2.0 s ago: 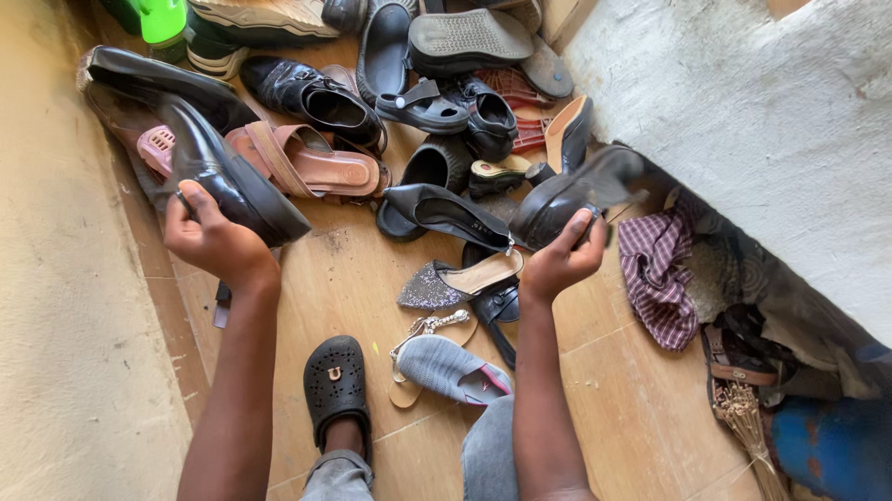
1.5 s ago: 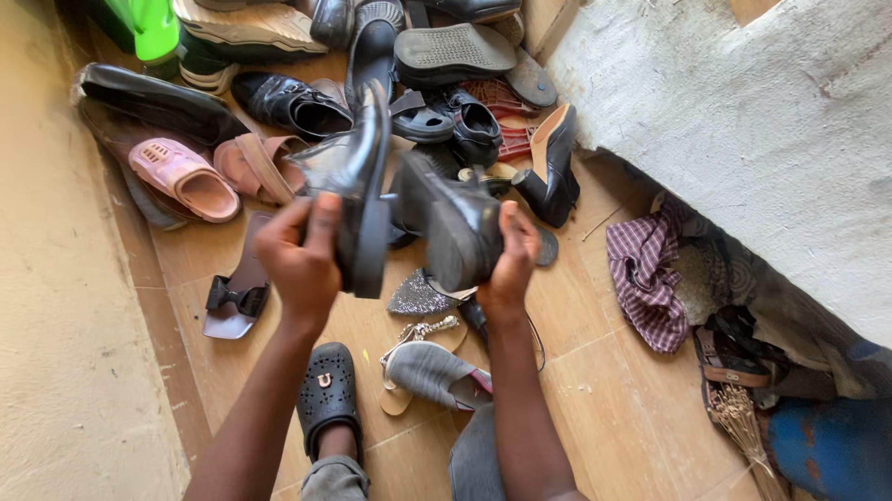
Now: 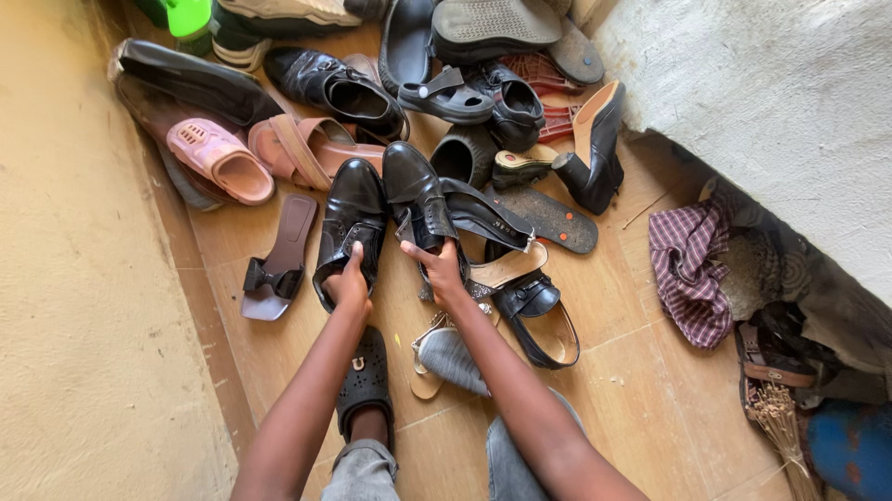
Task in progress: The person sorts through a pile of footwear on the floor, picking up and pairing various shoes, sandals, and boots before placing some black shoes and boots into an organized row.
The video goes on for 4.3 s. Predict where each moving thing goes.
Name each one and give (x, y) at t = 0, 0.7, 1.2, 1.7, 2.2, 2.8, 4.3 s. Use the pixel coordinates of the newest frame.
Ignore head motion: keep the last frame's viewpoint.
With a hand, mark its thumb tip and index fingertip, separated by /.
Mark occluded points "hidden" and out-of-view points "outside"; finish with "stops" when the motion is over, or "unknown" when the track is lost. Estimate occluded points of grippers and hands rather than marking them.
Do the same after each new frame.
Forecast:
glossy black dress shoe: (351, 230) (352, 233) (213, 203) (298, 237) hidden hidden hidden
glossy black dress shoe: (418, 206) (414, 210) (471, 161) (618, 280) (562, 257) (538, 250) (520, 242)
left hand: (363, 245)/(352, 272) (350, 248)/(345, 251) (249, 177)/(273, 141) (337, 196)/(360, 171) unknown
right hand: (406, 247)/(423, 226) (395, 249)/(428, 235) (495, 195)/(523, 178) (622, 255)/(612, 231) (548, 238)/(539, 217) (538, 237)/(524, 214) (513, 227)/(502, 205)

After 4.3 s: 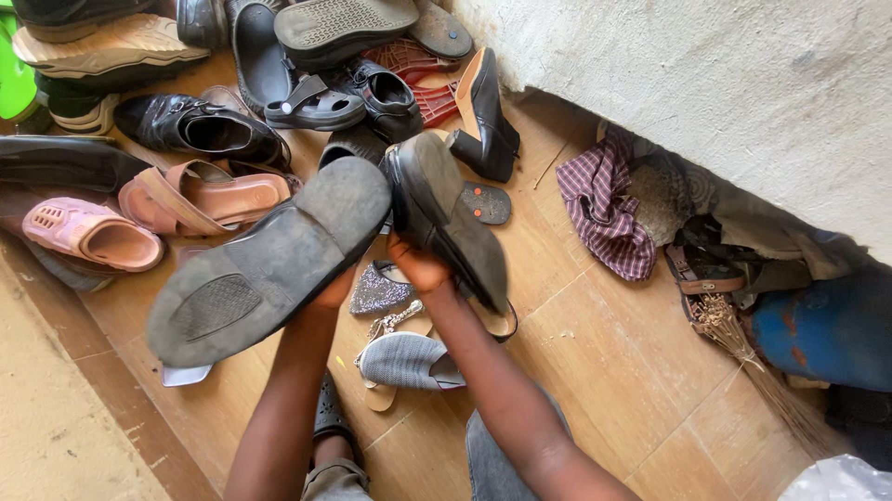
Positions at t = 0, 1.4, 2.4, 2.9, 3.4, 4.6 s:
glossy black dress shoe: hidden (197, 178) (213, 228) (92, 247) (250, 193) (174, 216)
glossy black dress shoe: (446, 223) (535, 126) (423, 180) (550, 130) (373, 169) (490, 150)
right hand: (435, 210)/(418, 190) (559, 180)/(536, 153) (497, 183)/(447, 164) (589, 191)/(552, 143) (394, 230)/(386, 206) (601, 209)/(516, 157)

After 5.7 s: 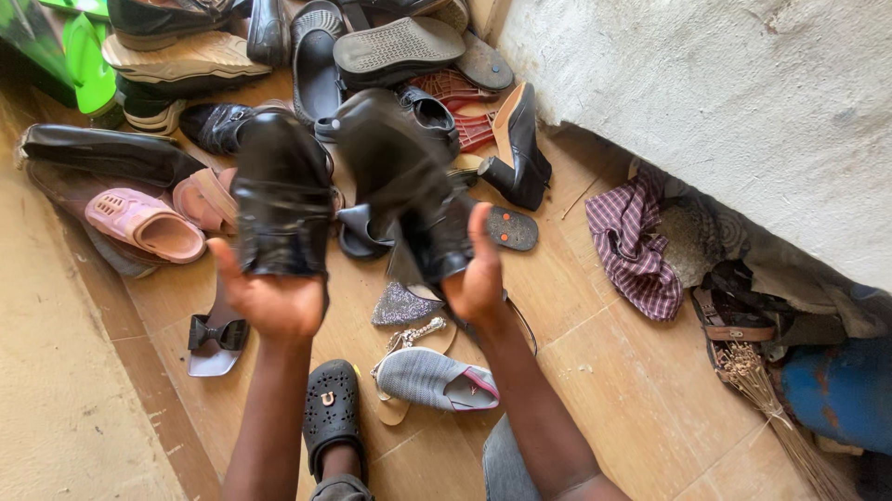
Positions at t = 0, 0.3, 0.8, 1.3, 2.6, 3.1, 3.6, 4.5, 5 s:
glossy black dress shoe: (283, 202) (218, 208) (429, 169) (460, 229) (637, 497) outside outside outside outside
glossy black dress shoe: (407, 181) (581, 213) (427, 208) (589, 179) outside outside outside outside outside
left hand: (211, 244)/(255, 191) (200, 244)/(215, 206) (368, 237)/(398, 221) (475, 259)/(476, 251) outside/(601, 499) outside outside outside outside
right hand: (448, 244)/(447, 223) (421, 256)/(417, 229) (389, 249)/(382, 238) (536, 236)/(525, 219) outside outside outside outside outside

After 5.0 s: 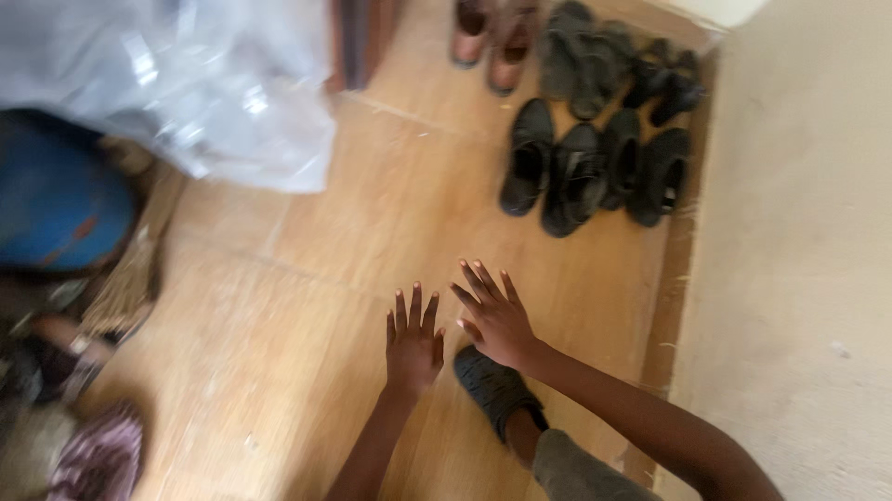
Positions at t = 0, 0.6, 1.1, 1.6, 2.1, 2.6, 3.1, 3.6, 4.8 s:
left hand: (440, 330)/(435, 293) outside outside outside outside outside outside outside outside
right hand: (462, 322)/(455, 282) outside outside outside outside outside outside outside outside

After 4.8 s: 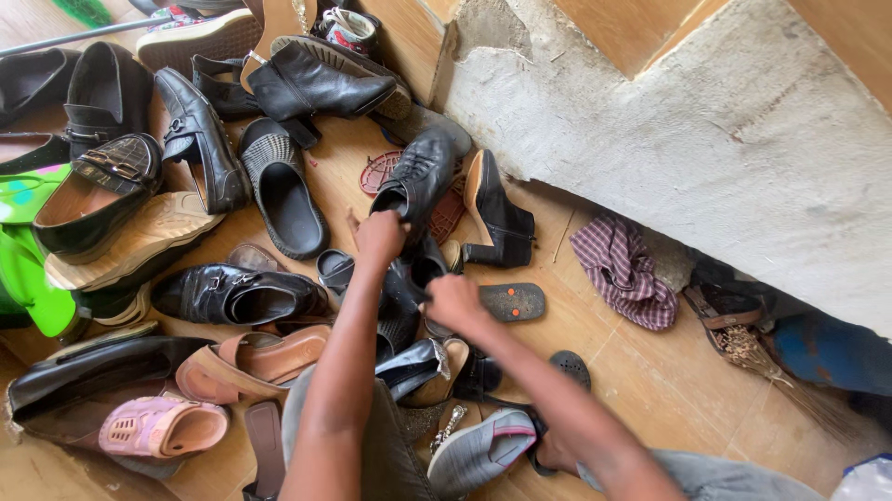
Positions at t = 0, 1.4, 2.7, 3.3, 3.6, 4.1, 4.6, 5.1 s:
small black lace-up shoe: (421, 276) (390, 284) (491, 297) (356, 367) (401, 247) (352, 377) (296, 413) (404, 214)
small black lace-up shoe: (415, 181) (199, 372) (211, 424) outside (78, 462) outside outside outside
left hand: (405, 222)/(395, 220) (243, 266)/(260, 277) (368, 286)/(365, 287) (355, 289)/(337, 291) (322, 310)/(320, 305) (325, 258)/(313, 260) (388, 296)/(384, 280) (316, 275)/(316, 268)
right hand: (417, 307)/(431, 295) (418, 241)/(419, 250) (540, 257)/(522, 242) (462, 277)/(442, 272) (479, 230)/(468, 225) (464, 254)/(447, 238) (432, 274)/(413, 265) (478, 147)/(487, 135)

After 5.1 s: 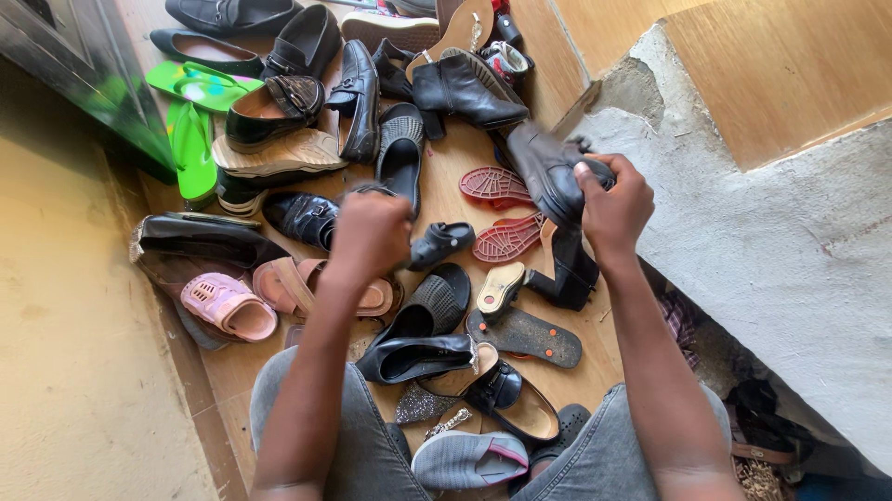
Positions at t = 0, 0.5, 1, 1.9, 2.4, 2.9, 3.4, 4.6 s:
small black lace-up shoe: (555, 173) (515, 251) (525, 181) (550, 205) (524, 185) (499, 227) (539, 182) (486, 223)
small black lace-up shoe: (369, 216) (459, 291) (337, 197) (349, 181) (396, 205) (440, 236) (338, 178) (471, 291)
left hand: (402, 228)/(404, 222) (460, 273)/(465, 266) (396, 235)/(408, 233) (318, 173)/(330, 164) (363, 176)/(374, 178) (417, 205)/(428, 197) (308, 170)/(319, 159) (482, 273)/(475, 263)
right hand: (575, 171)/(583, 165) (518, 226)/(519, 215) (512, 238)/(503, 234) (574, 184)/(569, 192) (575, 175)/(568, 185) (527, 209)/(517, 215) (586, 184)/(573, 189) (516, 238)/(513, 229)

